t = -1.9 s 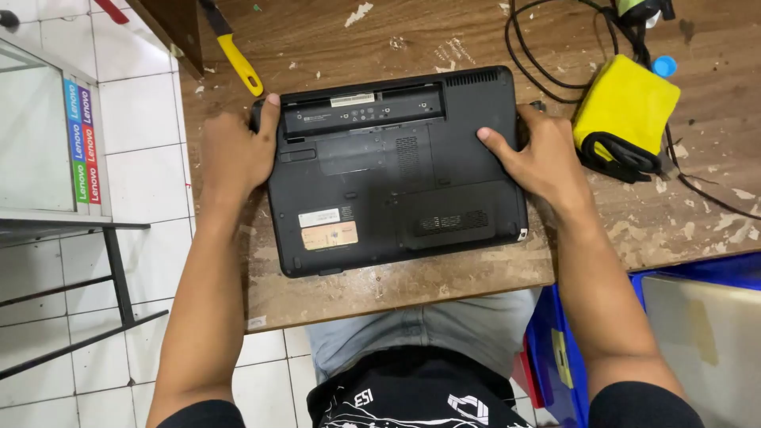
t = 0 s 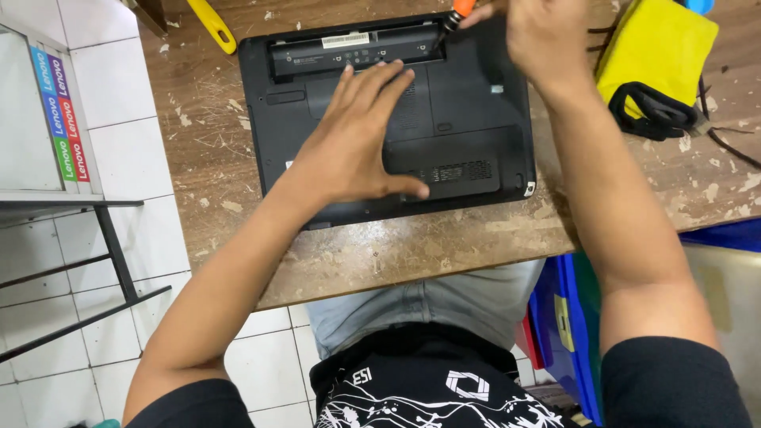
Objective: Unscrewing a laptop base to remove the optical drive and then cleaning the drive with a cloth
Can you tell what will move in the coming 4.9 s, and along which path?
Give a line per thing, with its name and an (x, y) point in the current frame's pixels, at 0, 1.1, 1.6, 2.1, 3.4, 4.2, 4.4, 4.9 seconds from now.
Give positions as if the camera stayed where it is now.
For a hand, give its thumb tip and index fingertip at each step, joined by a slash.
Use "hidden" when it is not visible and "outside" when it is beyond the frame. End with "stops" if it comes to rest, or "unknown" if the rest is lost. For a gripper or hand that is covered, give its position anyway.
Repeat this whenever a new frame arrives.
orange and black screwdriver: (459, 12) (452, 13) (399, 106) (397, 124) hidden (370, 104) (371, 119) (371, 123)
left hand: (426, 202)/(410, 73) (318, 22)/(345, 16) (329, 46)/(348, 46) unknown
right hand: outside (432, 35)/outside (392, 134)/(407, 70) (385, 145)/(405, 92) (384, 140)/(384, 116) (385, 140)/(408, 50) (393, 152)/(392, 118) (374, 147)/(385, 125)

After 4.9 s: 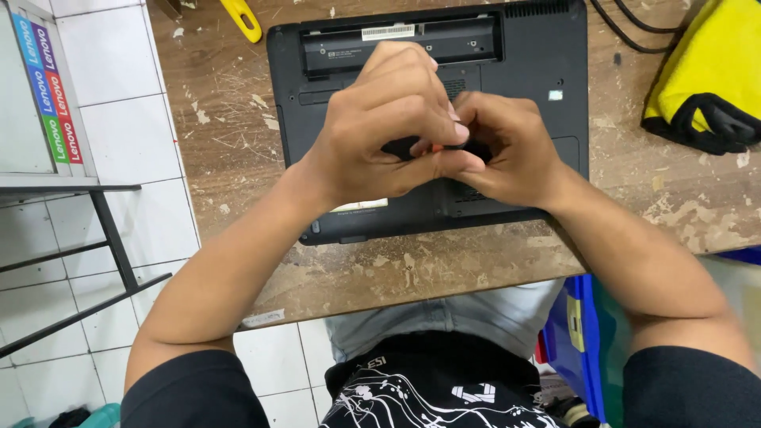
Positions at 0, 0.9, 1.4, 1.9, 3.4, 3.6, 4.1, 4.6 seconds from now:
orange and black screwdriver: (438, 145) (445, 143) (452, 143) (449, 137) (452, 134) (460, 131) (451, 135) (450, 141)
left hand: (480, 167)/(461, 137) (477, 162)/(463, 136) (474, 154)/(476, 131) (473, 163)/(464, 129) (465, 157)/(468, 121) (452, 136)/(472, 125) (452, 141)/(465, 130) (454, 145)/(466, 136)
right hand: (432, 169)/(444, 143) (441, 165)/(440, 141) (437, 159)/(438, 138) (443, 167)/(437, 138) (442, 160)/(429, 142) (435, 165)/(431, 146) (438, 163)/(424, 139) (443, 159)/(426, 145)

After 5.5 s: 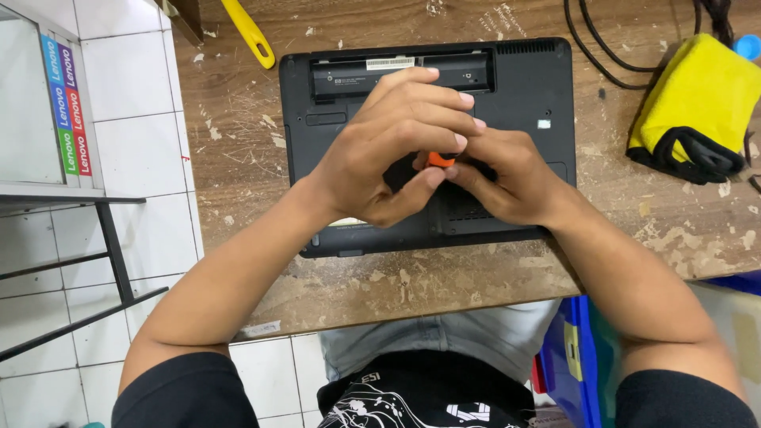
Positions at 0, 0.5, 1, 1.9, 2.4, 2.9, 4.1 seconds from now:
left hand: (448, 164)/(457, 151) (431, 145)/(459, 144) (447, 154)/(460, 148) (444, 158)/(455, 145) (453, 157)/(459, 148) (463, 170)/(460, 154) (456, 169)/(457, 145)
right hand: (447, 168)/(434, 152) (444, 165)/(436, 150) (443, 168)/(427, 151) (437, 172)/(430, 155) (431, 177)/(422, 151) (425, 185)/(426, 156) (431, 176)/(421, 151)

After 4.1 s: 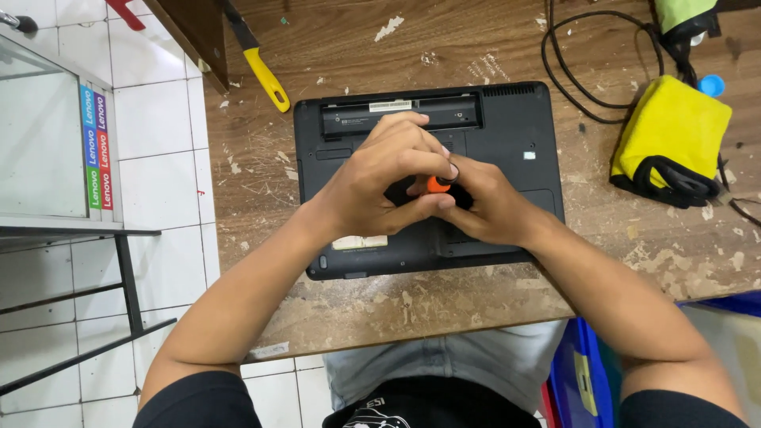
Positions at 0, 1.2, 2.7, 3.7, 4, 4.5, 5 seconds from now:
right hand: (429, 203)/(420, 182) (425, 198)/(427, 182) (425, 201)/(426, 201) (424, 201)/(434, 191) (423, 201)/(421, 193) stops

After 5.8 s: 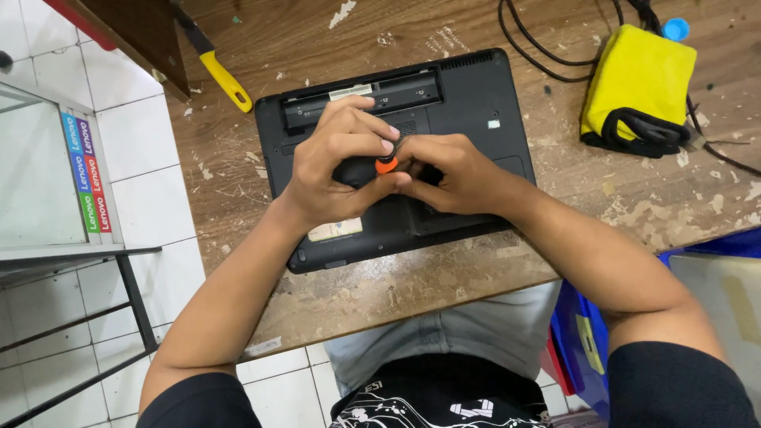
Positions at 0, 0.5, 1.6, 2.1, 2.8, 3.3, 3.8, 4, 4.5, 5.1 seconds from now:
orange and black screwdriver: (386, 164) (386, 162) (399, 165) (351, 174) (406, 165) (402, 163) (411, 180) (412, 192) stops
blue bottle cap: (675, 30) (675, 30) hidden hidden (542, 48) (469, 127) stops
left hand: (407, 176)/(391, 150) (404, 172)/(393, 148) (405, 183)/(382, 150) (357, 177)/(345, 150) (405, 172)/(400, 160) (401, 166)/(402, 153) (409, 180)/(415, 167) (429, 193)/(421, 176) (429, 192)/(428, 180) (430, 197)/(426, 171)
right hand: (389, 184)/(384, 172) (389, 186)/(378, 169) (531, 60)/(544, 53) unknown

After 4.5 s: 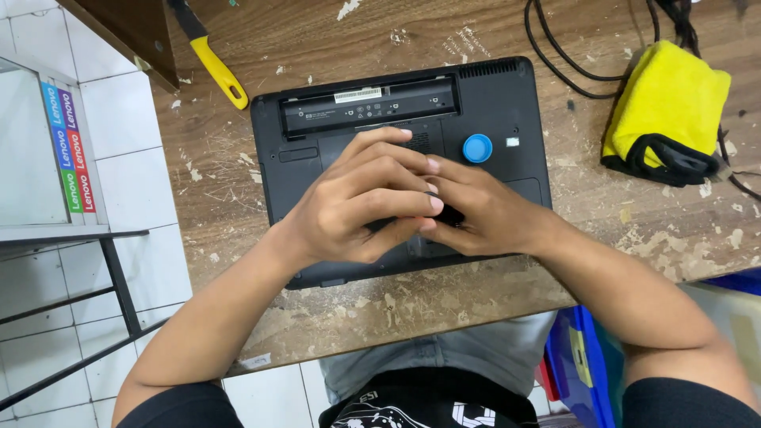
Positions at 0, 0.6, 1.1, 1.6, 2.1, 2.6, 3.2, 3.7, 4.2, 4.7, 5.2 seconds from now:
orange and black screwdriver: (413, 214) (413, 213) (410, 202) (455, 156) (413, 154) (372, 138) (353, 134) (371, 138) (425, 178) (441, 166) (424, 186)
left hand: (433, 219)/(433, 208) (434, 224)/(431, 198) (424, 211)/(438, 186) (378, 175)/(394, 175) (430, 196)/(421, 158) (377, 143)/(383, 133) (353, 132)/(360, 123) (390, 143)/(374, 145) (436, 225)/(396, 179) (347, 147)/(331, 142) (260, 216)/(252, 175)
right hand: (416, 221)/(406, 199) (413, 215)/(402, 198) (417, 212)/(401, 196) (431, 185)/(433, 158) (422, 195)/(425, 175) (429, 194)/(435, 146) (453, 163)/(463, 156) (475, 150)/(475, 125) (435, 208)/(434, 159) (441, 176)/(450, 150) (419, 197)/(421, 171)

